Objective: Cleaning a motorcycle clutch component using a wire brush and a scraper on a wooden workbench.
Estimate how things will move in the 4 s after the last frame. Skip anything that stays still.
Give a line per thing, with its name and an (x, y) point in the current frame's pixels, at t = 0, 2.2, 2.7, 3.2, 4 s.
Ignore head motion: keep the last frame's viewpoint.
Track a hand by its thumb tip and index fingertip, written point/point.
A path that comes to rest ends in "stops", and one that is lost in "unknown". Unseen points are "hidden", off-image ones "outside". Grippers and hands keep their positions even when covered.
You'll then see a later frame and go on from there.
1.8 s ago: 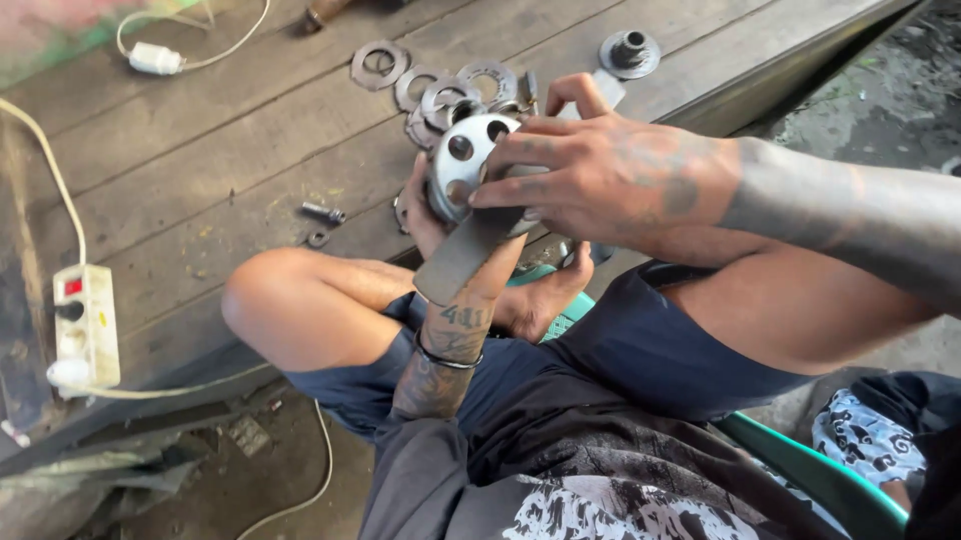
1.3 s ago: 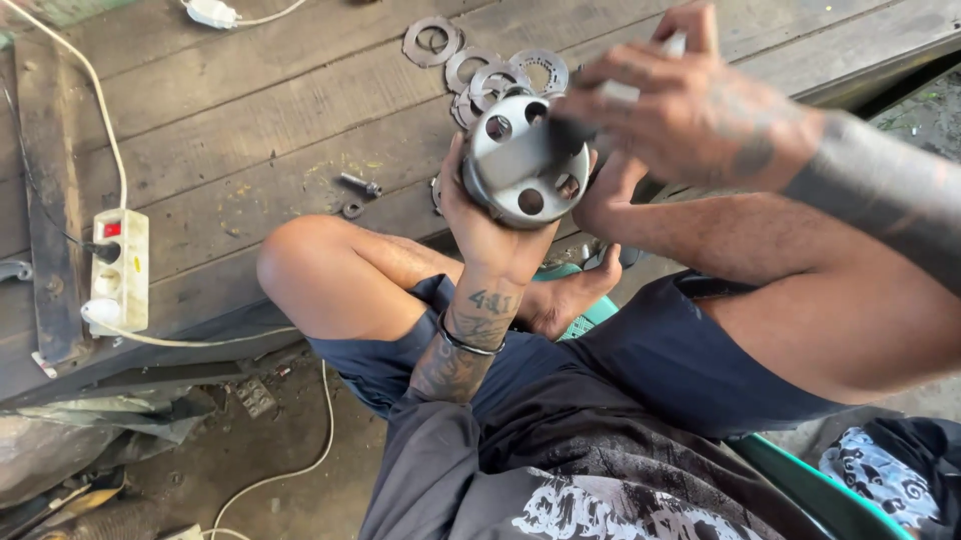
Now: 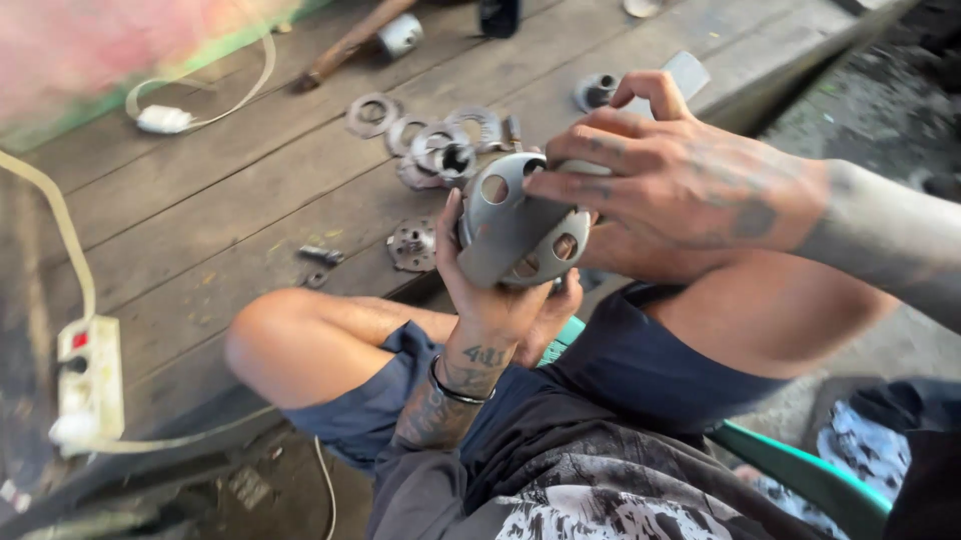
round metal clutch drum with holes: (524, 219) (414, 225) (400, 223) (453, 223) (429, 239)
wire brush with flat dark handle: (578, 172) hidden hidden outside (462, 241)
left hand: (454, 202)/(511, 174) (352, 218)/(418, 167) (337, 216)/(403, 161) (390, 212)/(452, 165) (368, 212)/(407, 197)

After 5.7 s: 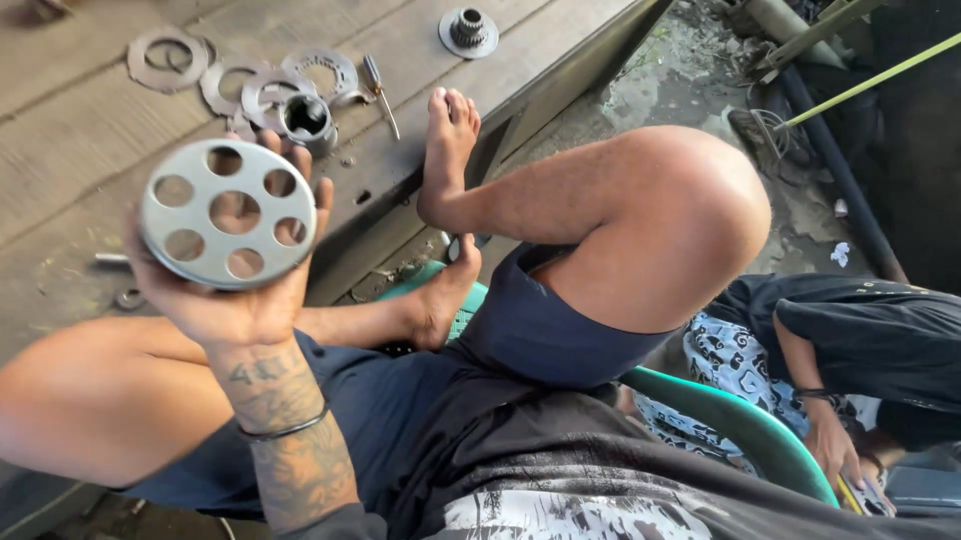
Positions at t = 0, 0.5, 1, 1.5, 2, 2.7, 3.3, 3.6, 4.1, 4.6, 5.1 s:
round metal clutch drum with holes: (231, 213) (229, 198) (244, 144) (247, 167) (259, 175) (221, 190) (223, 187) (236, 179) (237, 188) (237, 200) (258, 201)
wire brush with flat dark handle: hidden hidden outside (277, 103) (268, 126) (364, 199) (329, 179) (314, 153) (348, 2) (370, 100) (364, 95)
left hand: (141, 213)/(228, 134) (149, 199)/(225, 124) (120, 141)/(202, 81) (153, 188)/(187, 106) (177, 210)/(191, 134) (123, 228)/(143, 114) (131, 226)/(153, 110) (135, 218)/(171, 98) (158, 191)/(185, 106) (148, 230)/(161, 120) (192, 229)/(215, 111)

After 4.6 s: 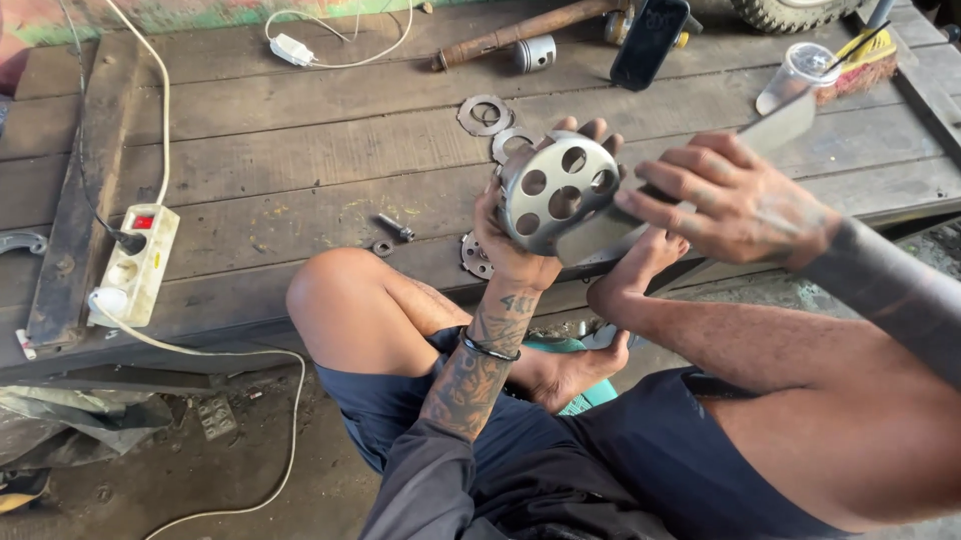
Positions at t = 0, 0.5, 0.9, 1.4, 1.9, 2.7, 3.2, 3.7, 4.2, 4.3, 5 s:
round metal clutch drum with holes: (560, 195) (571, 203) (581, 207) (585, 207) (564, 201) (531, 187) (473, 168) (491, 176) (420, 175) (438, 175) (452, 176)
wire brush with flat dark handle: (679, 180) (686, 176) (690, 139) (653, 182) (639, 205) (677, 190) (695, 145) (602, 222) (807, 173) (805, 200) (749, 149)
left hand: (493, 183)/(561, 126) (521, 197)/(590, 136) (531, 190)/(597, 141) (532, 178)/(590, 147) (514, 176)/(572, 135) (473, 175)/(529, 126) (410, 177)/(453, 143) (424, 180)/(471, 138) (382, 167)/(404, 161) (399, 161)/(423, 160) (442, 177)/(422, 162)
right hand: (667, 205)/(629, 176) (666, 191)/(628, 186) (681, 164)/(643, 152) (647, 196)/(604, 178) (631, 218)/(593, 183) (690, 172)/(654, 153) (680, 191)/(670, 144) (628, 241)/(607, 197) (784, 135)/(758, 114) (766, 142)/(742, 123) (752, 177)/(731, 156)

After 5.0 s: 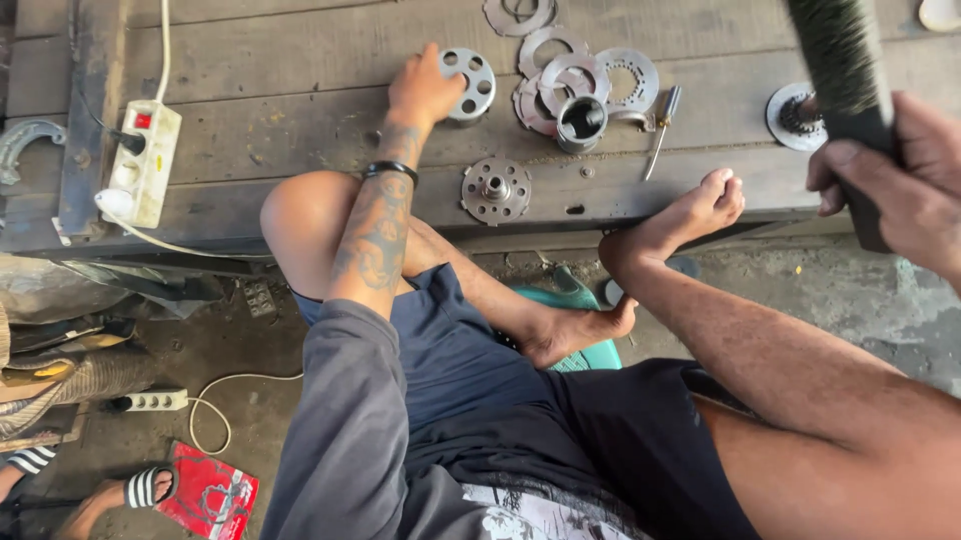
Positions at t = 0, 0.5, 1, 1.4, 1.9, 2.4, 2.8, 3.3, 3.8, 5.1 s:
round metal clutch drum with holes: (464, 84) (452, 109) stops
wire brush with flat dark handle: (851, 105) (811, 123) (681, 189) (863, 97) (884, 127) (692, 208) (733, 158) (715, 157) (756, 172) (908, 150)
notched metal clutch plate with hub: (495, 189) (514, 194) (527, 143) (517, 142) (542, 166) (547, 177) (553, 190) (557, 209) (557, 220) (568, 241)
left hand: (457, 81)/(436, 58) (495, 190)/(498, 179) (484, 146)/(527, 134) (496, 169)/(513, 140) (505, 194)/(518, 161) (504, 198)/(523, 174) (510, 208)/(533, 172) (512, 238)/(541, 199) (516, 244)/(542, 209) (528, 261)/(535, 265)
right hand: (839, 151)/(820, 111) (812, 173)/(798, 158) (703, 238)/(681, 198) (827, 161)/(812, 115) (818, 186)/(799, 124) (756, 230)/(746, 190) (773, 180)/(764, 103) (778, 163)/(763, 92) (783, 181)/(767, 137) (780, 175)/(811, 169)

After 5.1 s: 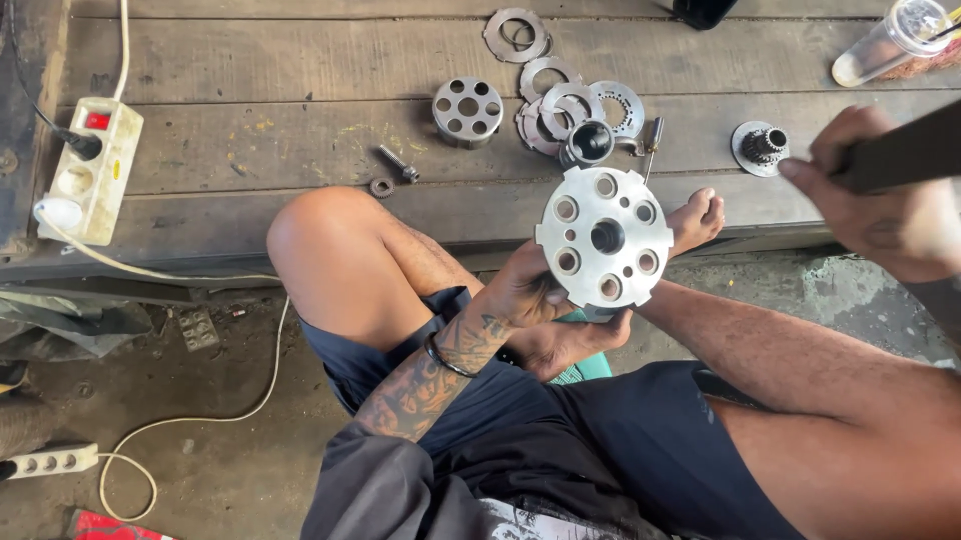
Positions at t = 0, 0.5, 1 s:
wire brush with flat dark handle: (904, 153) (907, 180) (757, 190)
notched metal clutch plate with hub: (605, 235) (585, 227) (597, 236)
left hand: (564, 257)/(573, 260) (553, 242)/(584, 235) (553, 239)/(590, 240)
right hand: (790, 176)/(821, 170) (815, 152)/(859, 152) (812, 148)/(853, 153)

